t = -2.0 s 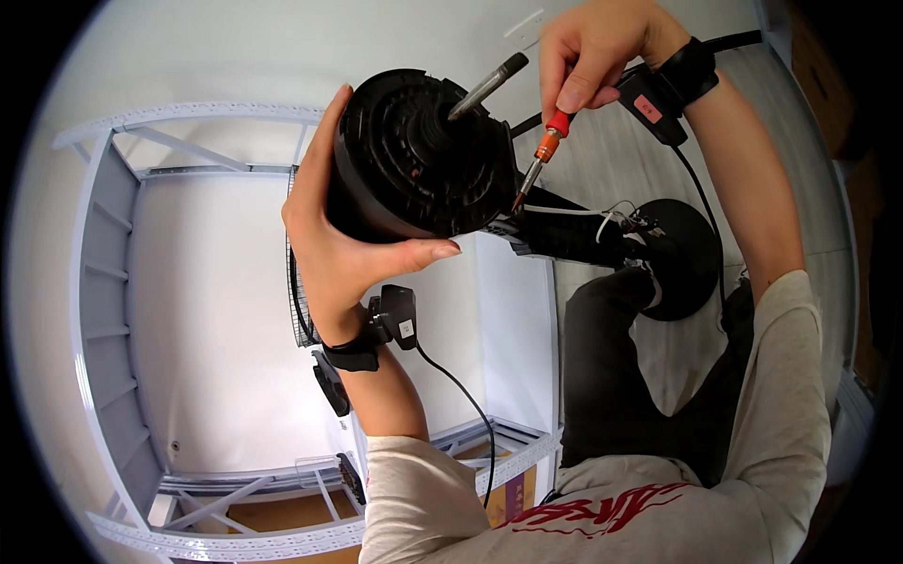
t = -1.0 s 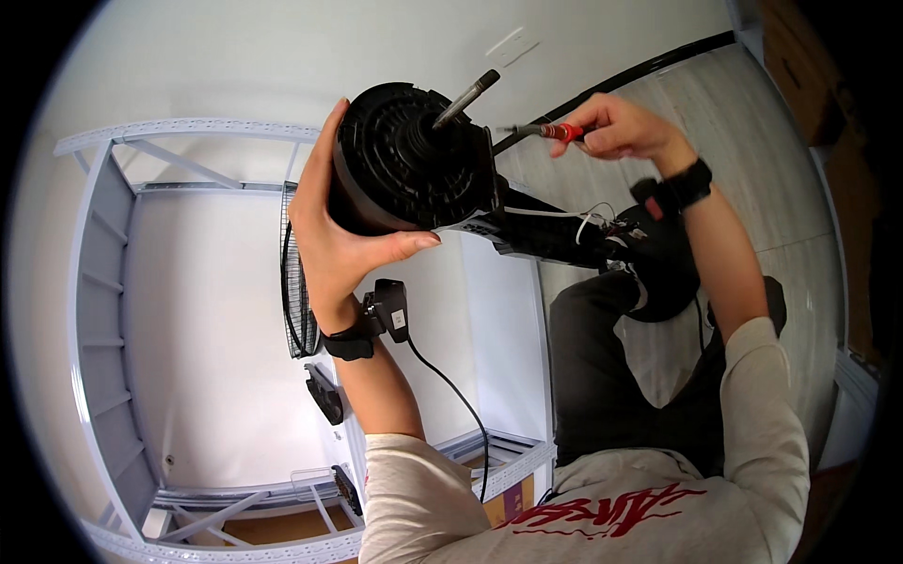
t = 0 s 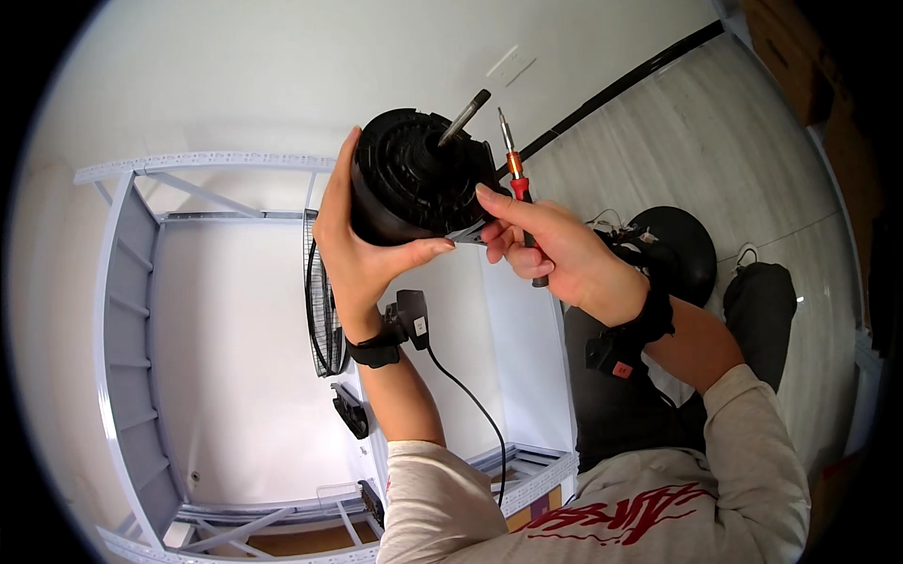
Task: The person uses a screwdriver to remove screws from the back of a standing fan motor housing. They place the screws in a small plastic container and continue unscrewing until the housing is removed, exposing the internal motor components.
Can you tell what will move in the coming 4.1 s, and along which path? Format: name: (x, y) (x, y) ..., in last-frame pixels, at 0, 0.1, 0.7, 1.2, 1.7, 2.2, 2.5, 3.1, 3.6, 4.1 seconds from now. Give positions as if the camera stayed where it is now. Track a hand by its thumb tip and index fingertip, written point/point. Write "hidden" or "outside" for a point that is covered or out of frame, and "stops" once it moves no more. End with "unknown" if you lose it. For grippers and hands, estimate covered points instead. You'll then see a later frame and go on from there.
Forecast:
red-handled screwdriver: (518, 178) (525, 179) (530, 173) (533, 187) (574, 161) (562, 195) (595, 186) (576, 244) (465, 183) (451, 204)
round black motor front cover: (425, 172) (430, 170) (427, 183) (424, 201) (449, 189) (404, 273) (411, 286) (386, 312) (415, 268) (435, 294)
black motor housing shell: (375, 216) (377, 216) (378, 230) (365, 221) (392, 190) (363, 251) (371, 224) (342, 250) stops
standing fan body with motor: (511, 230) (509, 233) (538, 247) (541, 250) (554, 227) (525, 258) (500, 346) (462, 357) (504, 318) (510, 343)
left hand: (461, 243)/(359, 132) (464, 242)/(361, 129) (463, 256)/(363, 138) (405, 270)/(352, 145) (352, 170)/(382, 127) (351, 243)/(366, 208) (356, 262)/(367, 219) (291, 332)/(345, 223) (364, 317)/(356, 303) (418, 331)/(400, 332)
right hand: (486, 188)/(491, 241) (490, 186)/(496, 239) (519, 193)/(525, 201) (521, 227)/(529, 193) (539, 194)/(569, 167) (530, 220)/(558, 192) (584, 218)/(592, 193) (578, 277)/(569, 240) (462, 236)/(463, 219) (463, 285)/(488, 244)

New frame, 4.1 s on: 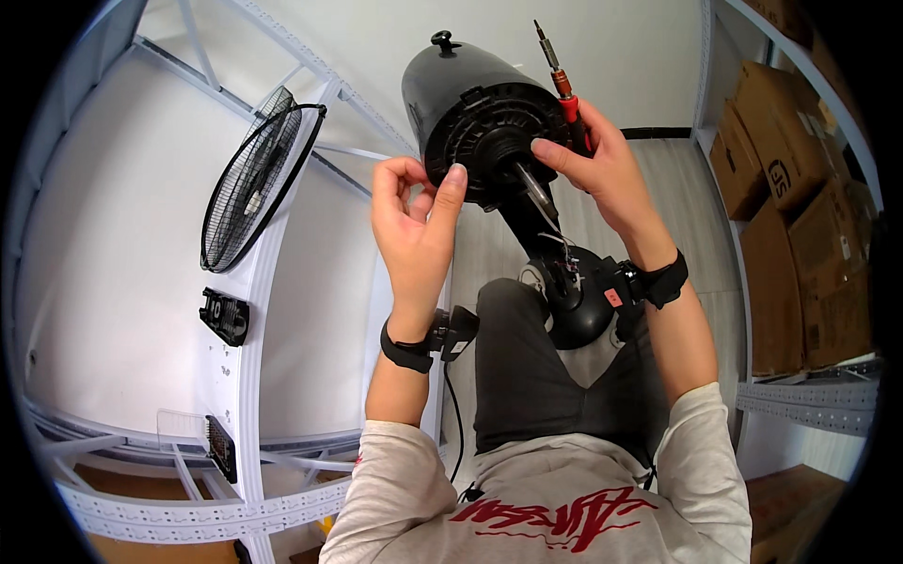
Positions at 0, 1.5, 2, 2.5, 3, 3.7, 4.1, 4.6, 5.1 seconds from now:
red-handled screwdriver: (563, 89) (522, 46) (569, 49) (581, 96) (573, 107) (670, 160) (708, 209) (382, 246) (338, 275)
round black motor front cover: (498, 145) (513, 130) (517, 127) (522, 127) (514, 143) (574, 171) (583, 191) (293, 292) (203, 284)
black motor housing shell: (459, 82) (477, 71) (482, 63) (453, 102) stops
standing fan body with motor: (531, 221) (525, 211) (525, 212) (515, 213) stops
left hand: (462, 171)/(430, 171) (444, 87)/(479, 63) (443, 90)/(469, 53) (435, 132)/(432, 108) (479, 153)/(473, 177) (426, 137)/(400, 125) (424, 197)/(376, 139) (288, 313)/(269, 303) (218, 301)/(204, 296)
right hand: (533, 146)/(553, 134) (522, 109)/(549, 77) (550, 110)/(571, 93) (552, 129)/(564, 133) (547, 137)/(553, 142) (616, 181)/(617, 156) (629, 228)/(643, 195) (368, 268)/(367, 239) (336, 290)/(341, 281)

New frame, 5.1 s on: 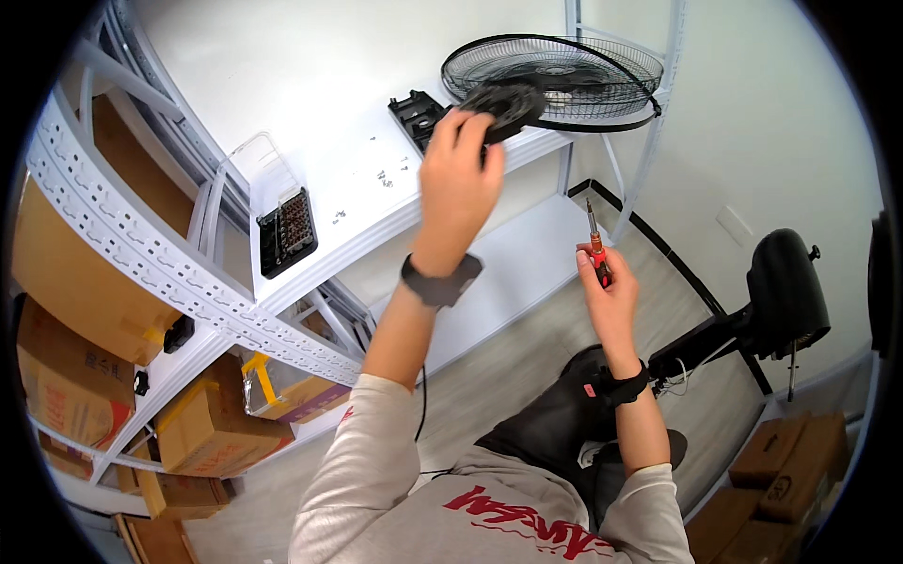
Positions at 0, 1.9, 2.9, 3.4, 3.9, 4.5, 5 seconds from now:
red-handled screwdriver: (597, 248) (813, 325) (819, 314) (817, 323) (820, 242) (820, 236) (821, 251)
black motor housing shell: (787, 289) (781, 274) (775, 264) (782, 266) stops
left hand: (494, 138)/(489, 119) (768, 320)/(772, 217) (755, 309)/(761, 206) (760, 302)/(769, 204) (760, 310)/(775, 208) (766, 293)/(779, 206) (769, 291)/(777, 205)
right hand: (585, 256)/(588, 252) (802, 328)/(789, 332) (805, 317)/(801, 299) (804, 319)/(804, 303) (819, 241)/(805, 248) (818, 234)/(802, 247) (823, 252)/(803, 250)

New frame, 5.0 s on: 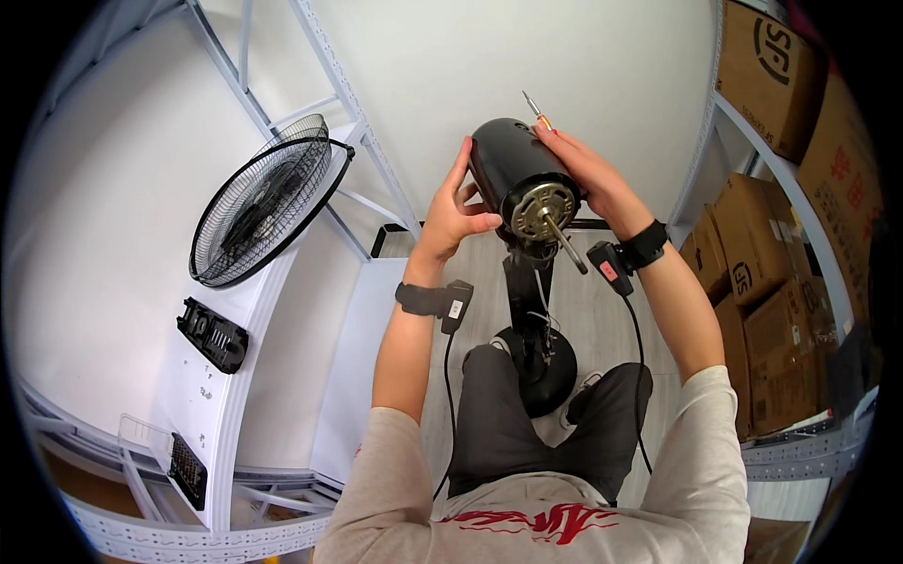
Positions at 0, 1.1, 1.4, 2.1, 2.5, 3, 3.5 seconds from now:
red-handled screwdriver: (545, 124) (598, 174) (590, 193) (595, 229) (583, 260) (571, 279) (605, 292)
black motor housing shell: (518, 172) (277, 126) (278, 173) (293, 157) stops
standing fan body with motor: (529, 278) (529, 278) (529, 278) (529, 278) (528, 286) (524, 286) (501, 259)
left hand: (506, 222)/(470, 138) (324, 142)/(239, 133) (260, 167)/(229, 173) (516, 267)/(492, 219) (532, 256)/(529, 226) (526, 268)/(531, 228) (513, 221)/(494, 200)
right hand: (543, 125)/(531, 142) (595, 186)/(579, 186) (585, 203)/(580, 212) (584, 246)/(574, 238) (571, 274)/(565, 261) (560, 286)/(556, 275) (595, 303)/(591, 298)

